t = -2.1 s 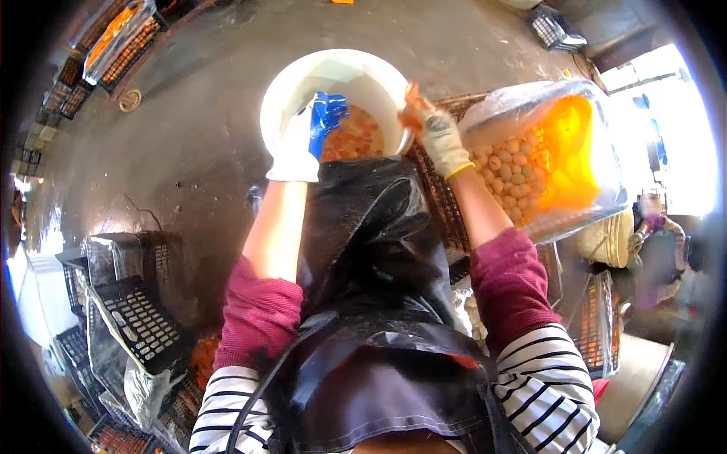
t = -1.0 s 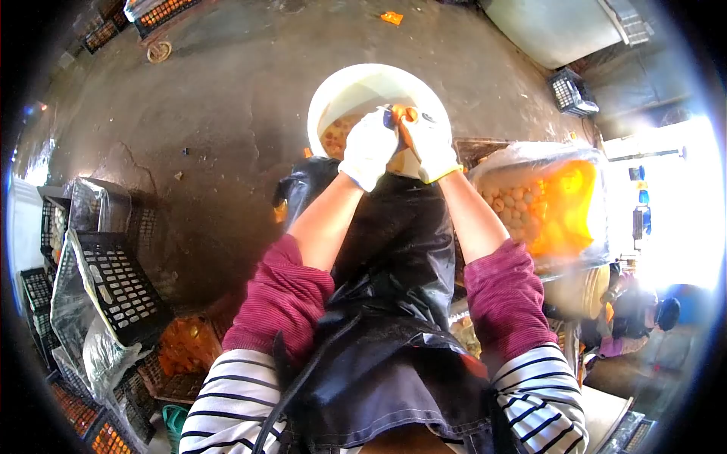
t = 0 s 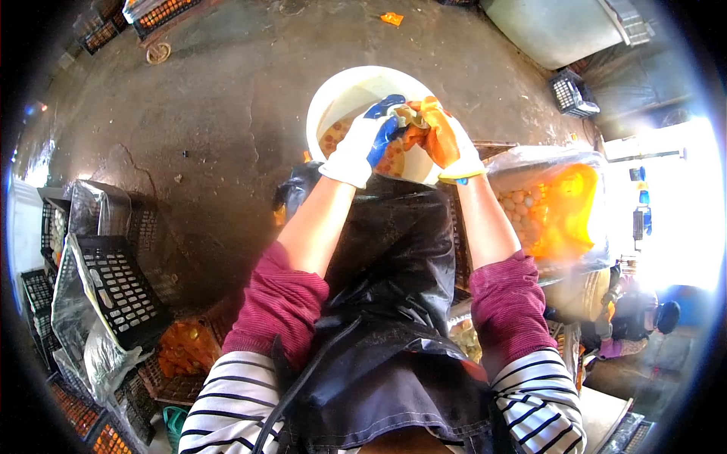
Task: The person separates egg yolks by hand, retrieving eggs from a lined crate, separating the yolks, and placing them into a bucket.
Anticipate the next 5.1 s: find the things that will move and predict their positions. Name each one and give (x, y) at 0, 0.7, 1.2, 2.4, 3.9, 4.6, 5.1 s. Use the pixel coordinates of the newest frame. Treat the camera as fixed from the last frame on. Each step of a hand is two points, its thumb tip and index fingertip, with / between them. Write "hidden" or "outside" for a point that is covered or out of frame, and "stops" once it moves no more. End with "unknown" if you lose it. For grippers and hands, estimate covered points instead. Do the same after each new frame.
left hand: (401, 119)/(406, 106) (414, 94)/(421, 72) (462, 147)/(464, 126) (418, 137)/(417, 136) (393, 123)/(394, 112) (392, 118)/(395, 111) (392, 118)/(389, 104)
right hand: (430, 106)/(414, 102) (459, 108)/(446, 108) (487, 129)/(468, 126) (530, 191)/(533, 193) (397, 120)/(392, 116) (404, 116)/(394, 109) (400, 101)/(394, 94)

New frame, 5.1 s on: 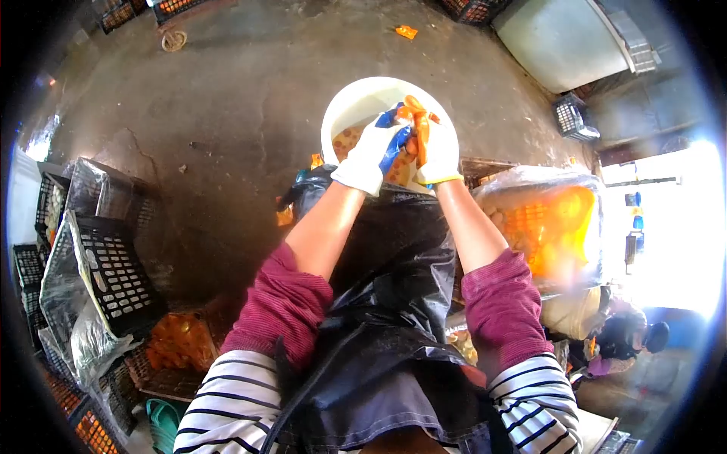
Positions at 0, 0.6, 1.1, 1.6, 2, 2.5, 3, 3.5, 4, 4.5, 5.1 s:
pale egg: (404, 119) (481, 160) hidden hidden hidden hidden hidden hidden hidden hidden hidden
pale egg: hidden hidden hidden hidden (488, 174) (431, 145) (407, 135) (395, 129) (413, 139) hidden hidden
left hand: (409, 129)/(406, 116) (367, 111)/(382, 115) (389, 131)/(397, 125) (408, 145)/(411, 136) (406, 124)/(413, 132) (433, 156)/(439, 139) (404, 145)/(405, 132) (394, 127)/(398, 130) (386, 112)/(399, 119) (383, 114)/(394, 118) (408, 141)/(411, 141)
right hand: (417, 114)/(411, 106) (506, 150)/(475, 150) (527, 318)/(524, 316) (484, 231)/(485, 222) (494, 177)/(494, 161) (441, 142)/(427, 136) (411, 146)/(413, 139) (416, 133)/(401, 123) (433, 141)/(424, 134) (518, 322)/(510, 319) (488, 253)/(489, 243)

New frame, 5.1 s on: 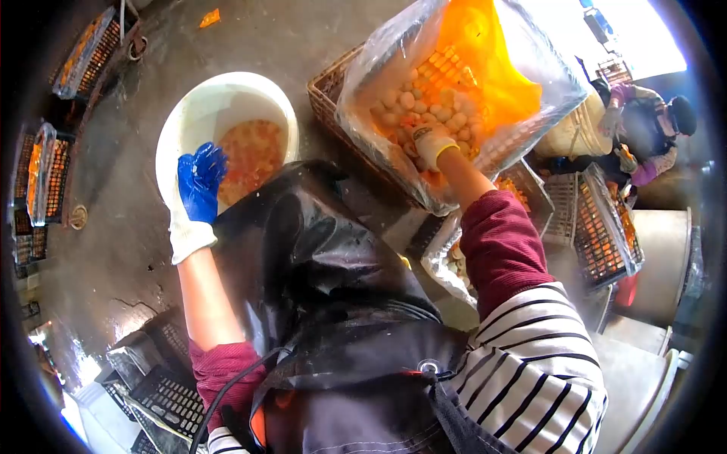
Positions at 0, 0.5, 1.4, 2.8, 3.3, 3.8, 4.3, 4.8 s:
pale egg: hidden hidden (194, 163) (208, 131) (204, 136) hidden hidden hidden
left hand: (205, 158)/(206, 156) (180, 157)/(201, 148) (185, 171)/(195, 156) (176, 161)/(188, 145) (160, 166)/(185, 146) (168, 162)/(195, 146) (208, 169)/(210, 149) (201, 155)/(216, 145)
right hand: (420, 148)/(414, 134) (441, 146)/(435, 136) (203, 175)/(203, 158) (226, 120)/(229, 128) (216, 136)/(213, 133) (512, 229)/(514, 226) (417, 156)/(414, 144) (383, 112)/(384, 99)

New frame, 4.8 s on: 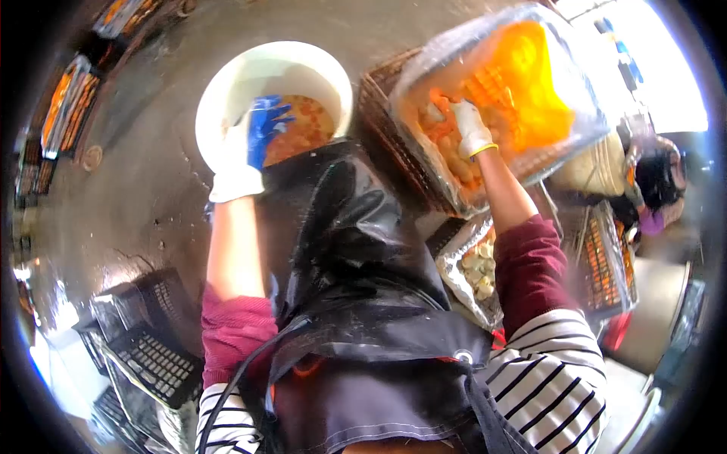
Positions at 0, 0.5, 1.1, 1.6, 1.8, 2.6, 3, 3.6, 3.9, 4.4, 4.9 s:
pale egg: (435, 112) (240, 107) (241, 98) (227, 107) (277, 80) (276, 85) hidden hidden hidden hidden hidden
left hand: (263, 104)/(277, 100) (245, 111)/(255, 114) (223, 107)/(236, 99) (202, 103)/(235, 85) (197, 106)/(235, 91) (205, 109)/(232, 98) (209, 104)/(230, 82) (223, 107)/(247, 94) (243, 115)/(254, 99) (247, 104)/(265, 99) (253, 109)/(264, 101)
right hand: (435, 110)/(437, 99) (243, 103)/(244, 100) (255, 86)/(250, 79) (229, 117)/(232, 103) (285, 69)/(280, 70) (273, 80)/(270, 74) (262, 114)/(265, 94) (539, 197)/(541, 193) (476, 159)/(478, 157) (448, 145)/(451, 136) (326, 73)/(322, 78)

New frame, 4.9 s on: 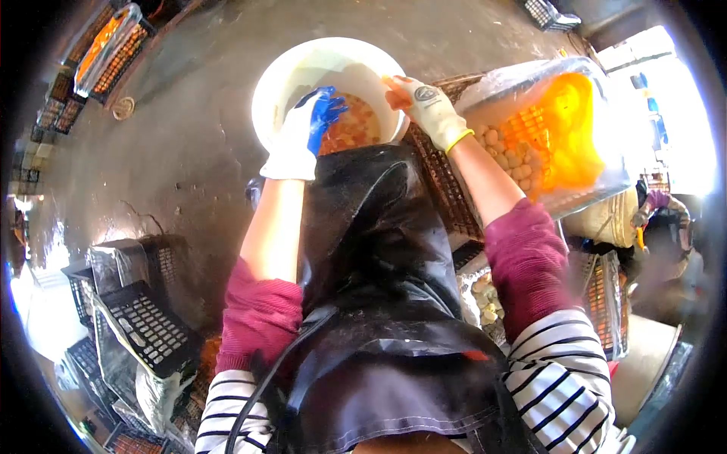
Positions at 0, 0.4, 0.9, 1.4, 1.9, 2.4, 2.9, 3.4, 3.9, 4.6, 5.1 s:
pale egg: (393, 94) (335, 96) (331, 96) (342, 92) (530, 219) hidden hidden hidden hidden hidden hidden
pale egg: hidden hidden hidden hidden hidden hidden hidden (438, 109) (371, 82) (325, 90) (320, 93)
left hand: (323, 96)/(333, 91) (330, 97)/(336, 91) (312, 95)/(321, 90) (310, 87)/(330, 89) (292, 82)/(322, 89) (308, 91)/(325, 87) (316, 90)/(334, 95) (323, 90)/(340, 94) (332, 94)/(340, 87) (327, 100)/(326, 87) (313, 89)/(327, 84)
right hand: (399, 80)/(392, 84) (334, 115)/(333, 103) (346, 91)/(340, 81) (342, 86)/(338, 80) (521, 223)/(520, 213) (534, 229)/(538, 218) (493, 204)/(493, 197) (447, 123)/(442, 120) (373, 85)/(368, 85) (327, 86)/(330, 82) (328, 79)/(323, 82)

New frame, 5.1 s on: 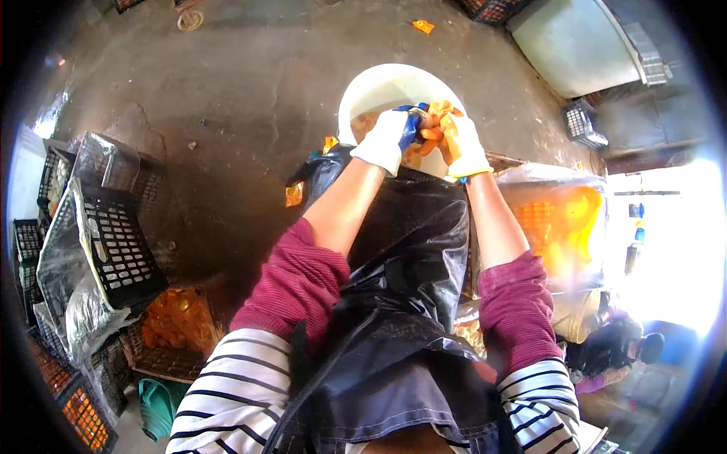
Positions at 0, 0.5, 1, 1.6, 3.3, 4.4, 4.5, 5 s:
pale egg: (426, 117) (421, 112) (433, 118) (538, 276) hidden hidden hidden hidden
pale egg: hidden hidden hidden hidden (510, 207) (426, 129) (427, 128) (425, 110)
left hand: (424, 111)/(431, 113) (417, 110)/(426, 120) (424, 103)/(431, 115) (403, 93)/(424, 108) (443, 136)/(444, 126) (425, 127)/(425, 123) (420, 123)/(423, 120) (414, 104)/(424, 105)
right hand: (441, 112)/(432, 110) (426, 109)/(422, 106) (439, 107)/(431, 105) (543, 282)/(539, 268) (509, 214)/(504, 207) (434, 128)/(427, 127) (443, 121)/(431, 123) (431, 114)/(422, 108)

